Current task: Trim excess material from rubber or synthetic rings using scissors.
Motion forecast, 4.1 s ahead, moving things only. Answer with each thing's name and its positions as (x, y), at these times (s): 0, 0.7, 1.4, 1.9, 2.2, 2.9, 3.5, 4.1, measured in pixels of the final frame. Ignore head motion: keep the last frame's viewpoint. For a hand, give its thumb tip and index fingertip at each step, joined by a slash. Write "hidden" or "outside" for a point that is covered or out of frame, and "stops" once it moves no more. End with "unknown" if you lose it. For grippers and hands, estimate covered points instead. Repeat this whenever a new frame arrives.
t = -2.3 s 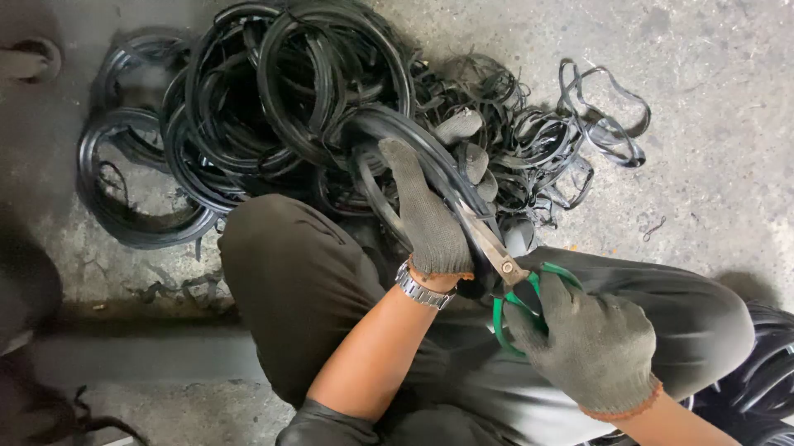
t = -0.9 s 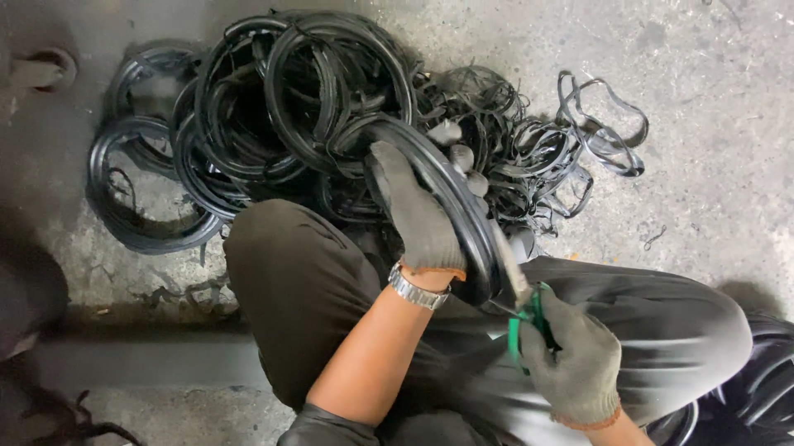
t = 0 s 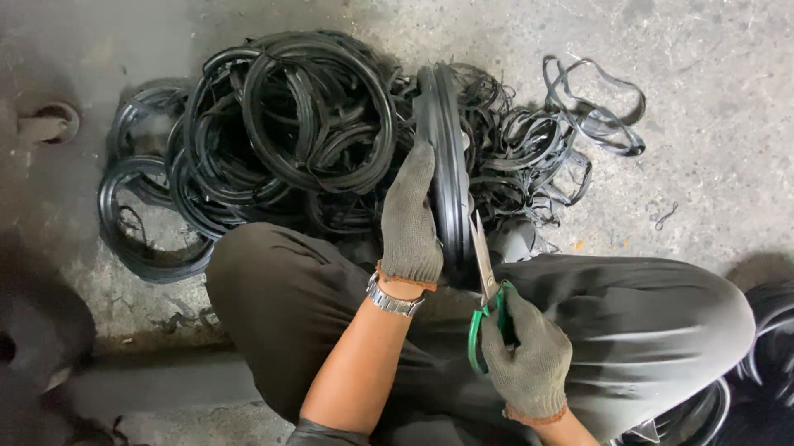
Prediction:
green-handled scissors: (489, 285) (489, 279) (523, 223) (513, 277) (485, 298) (526, 241) (485, 291) (508, 233)
black rubber ring: (444, 173) (447, 179) (475, 165) (463, 176) (446, 178) (465, 173) (449, 173) (463, 163)
left hand: (423, 151)/(453, 141) (428, 156)/(456, 144) (478, 178)/(485, 159) (468, 166)/(467, 159) (437, 150)/(452, 150) (472, 178)/(473, 158) (446, 150)/(456, 157) (473, 171)/(477, 153)
right hand: (489, 315)/(507, 285) (484, 312)/(508, 285) (522, 253)/(531, 245) (515, 309)/(529, 284) (485, 327)/(500, 300) (526, 271)/(533, 257) (483, 322)/(500, 296) (508, 261)/(515, 247)

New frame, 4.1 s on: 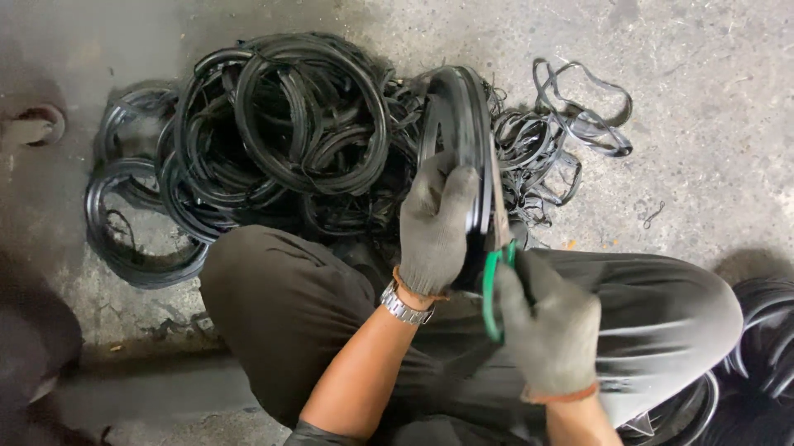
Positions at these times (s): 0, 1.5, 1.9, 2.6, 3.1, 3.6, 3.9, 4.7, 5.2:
green-handled scissors: (502, 235) (502, 257) (481, 297) (512, 240) (472, 297) (483, 242) (517, 228) (474, 267) (496, 267)
black rubber ring: (457, 167) (455, 167) (449, 182) (456, 166) (438, 175) (449, 170) (448, 164) (443, 180) (447, 183)
left hand: (467, 175)/(471, 158) (457, 171)/(458, 164) (448, 152)/(457, 150) (459, 167)/(464, 166) (439, 157)/(440, 143) (454, 175)/(458, 167) (460, 184)/(457, 169) (438, 157)/(447, 168) (443, 156)/(453, 155)
right hand: (503, 264)/(510, 250) (508, 291)/(508, 281) (480, 328)/(497, 299) (516, 274)/(514, 262) (474, 328)/(491, 302) (482, 273)/(489, 262) (521, 264)/(517, 248) (474, 296)/(485, 280) (504, 297)/(500, 284)

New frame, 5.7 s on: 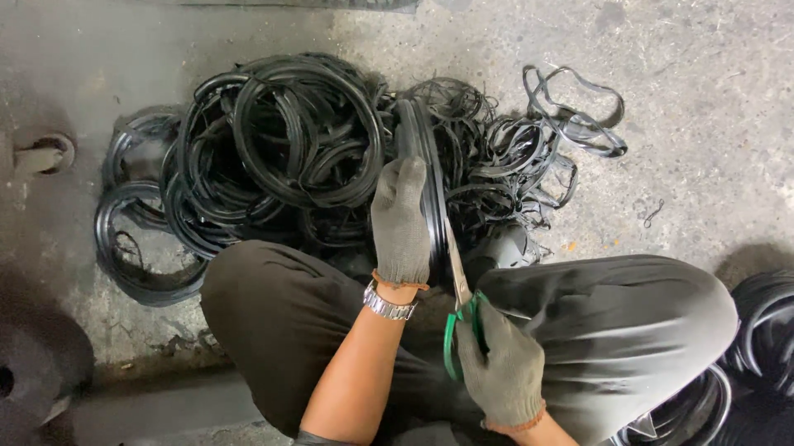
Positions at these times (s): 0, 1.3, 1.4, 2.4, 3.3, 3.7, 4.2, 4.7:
green-handled scissors: (463, 291) (474, 298) (470, 285) (479, 287) (471, 266) (507, 217) (471, 298) (478, 259)
black rubber ring: (424, 188) (430, 187) (430, 184) (432, 188) (435, 185) (451, 176) (431, 185) (436, 180)
left hand: (413, 165)/(424, 175) (430, 163)/(435, 164) (431, 165)/(435, 168) (435, 168)/(437, 162) (437, 170)/(446, 169) (455, 190)/(458, 177) (433, 165)/(440, 168) (434, 168)/(450, 161)
right hand: (462, 322)/(475, 297) (479, 326)/(488, 303) (474, 317)/(483, 294) (485, 313)/(491, 293) (472, 296)/(482, 281) (511, 244)/(518, 237) (477, 330)/(485, 305) (477, 292)/(486, 274)

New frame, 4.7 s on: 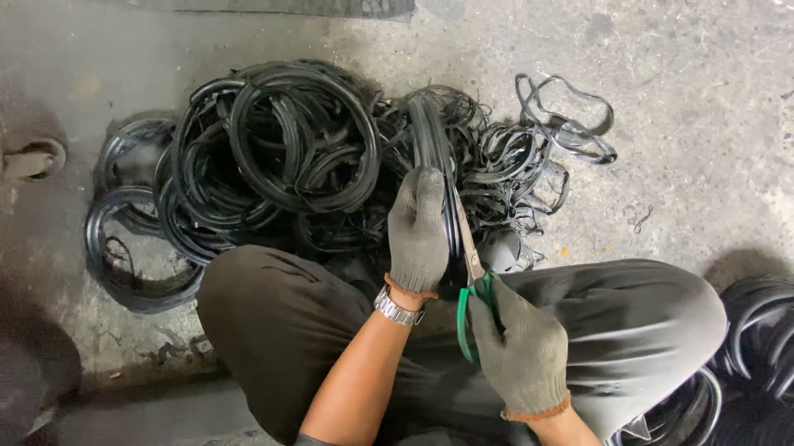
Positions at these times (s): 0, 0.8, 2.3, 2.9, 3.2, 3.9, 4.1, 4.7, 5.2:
green-handled scissors: (475, 266) (492, 274) (480, 289) (465, 270) (481, 231) (462, 301) (465, 281) (497, 218) (476, 291)
left hand: (432, 176)/(448, 169) (439, 183)/(441, 171) (437, 169)/(447, 167) (426, 169)/(438, 170) (454, 186)/(461, 180) (414, 160)/(436, 163) (426, 165)/(442, 182) (452, 193)/(461, 188) (435, 175)/(443, 179)
right hand: (474, 299)/(483, 280) (500, 302)/(501, 289) (488, 319)/(493, 296) (465, 302)/(481, 278) (485, 262)/(490, 254) (463, 334)/(481, 308) (462, 313)/(477, 290) (496, 248)/(510, 242) (486, 323)/(494, 300)

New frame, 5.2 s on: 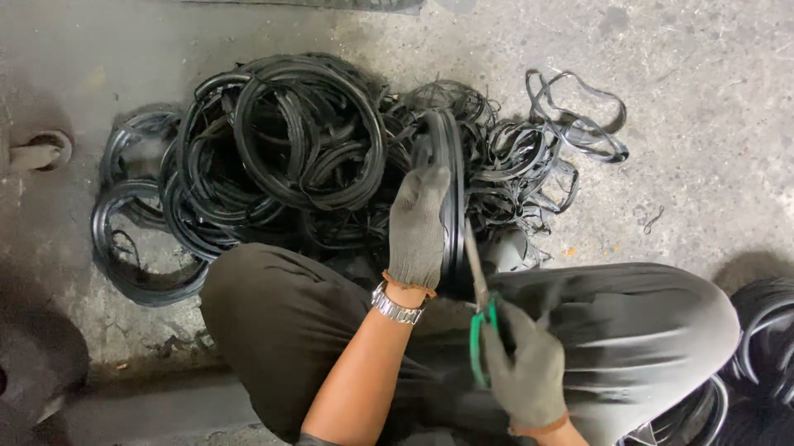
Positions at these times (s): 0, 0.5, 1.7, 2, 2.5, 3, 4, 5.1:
green-handled scissors: (480, 291) (463, 284) (489, 265) (469, 288) (468, 258) (479, 207) (463, 290) (471, 296)
black rubber ring: (440, 198) (426, 192) (442, 193) (427, 187) (429, 181) (432, 172) (427, 187) (439, 187)
left hand: (440, 173)/(448, 177) (417, 165)/(432, 166) (435, 172)/(441, 165) (427, 161)/(435, 160) (427, 162)/(435, 156) (437, 177)/(437, 160) (425, 157)/(436, 162) (434, 160)/(443, 160)
right hand: (489, 324)/(498, 301) (461, 321)/(478, 297) (490, 297)/(498, 279) (465, 322)/(482, 300) (464, 291)/(476, 275) (474, 243)/(487, 237) (463, 325)/(478, 296) (474, 325)/(485, 301)

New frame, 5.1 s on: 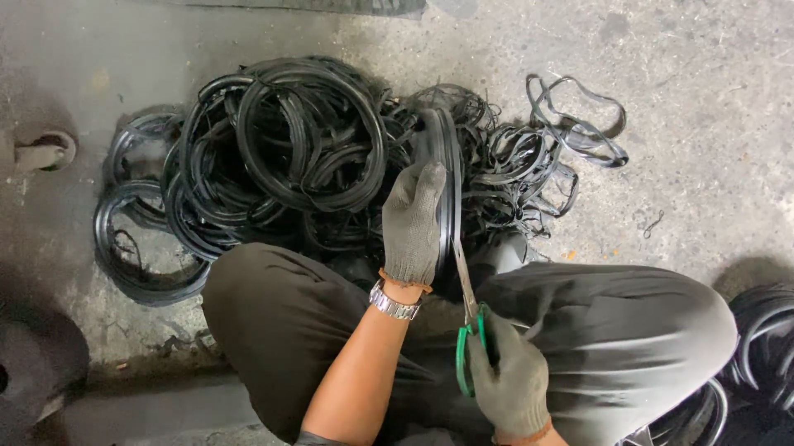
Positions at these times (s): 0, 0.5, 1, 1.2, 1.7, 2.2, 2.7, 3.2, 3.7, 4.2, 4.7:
green-handled scissors: (470, 305) (489, 212) (454, 150) (470, 167) stops
black rubber ring: (439, 196) (432, 191) (399, 148) (448, 167) (463, 127) (478, 141) (464, 191) (467, 145) (442, 149) (442, 173) (443, 201)
left hand: (434, 170)/(444, 169) (430, 172)/(433, 177) (434, 172)/(422, 124) (425, 201)/(432, 135) (381, 97)/(345, 75) (404, 126)/(390, 110) (263, 108)/(290, 107) (282, 75)/(335, 109) (436, 167)/(449, 156) (428, 164)/(443, 159) (446, 160)/(452, 168)
right hand: (474, 334)/(486, 310) (483, 235)/(484, 239) (453, 165)/(459, 160) (465, 148)/(460, 149) (548, 158)/(530, 145) (520, 159)/(514, 150) (596, 214)/(581, 157) (618, 137)/(582, 178) (436, 210)/(450, 196) (441, 214)/(462, 210) (463, 215)/(451, 217)

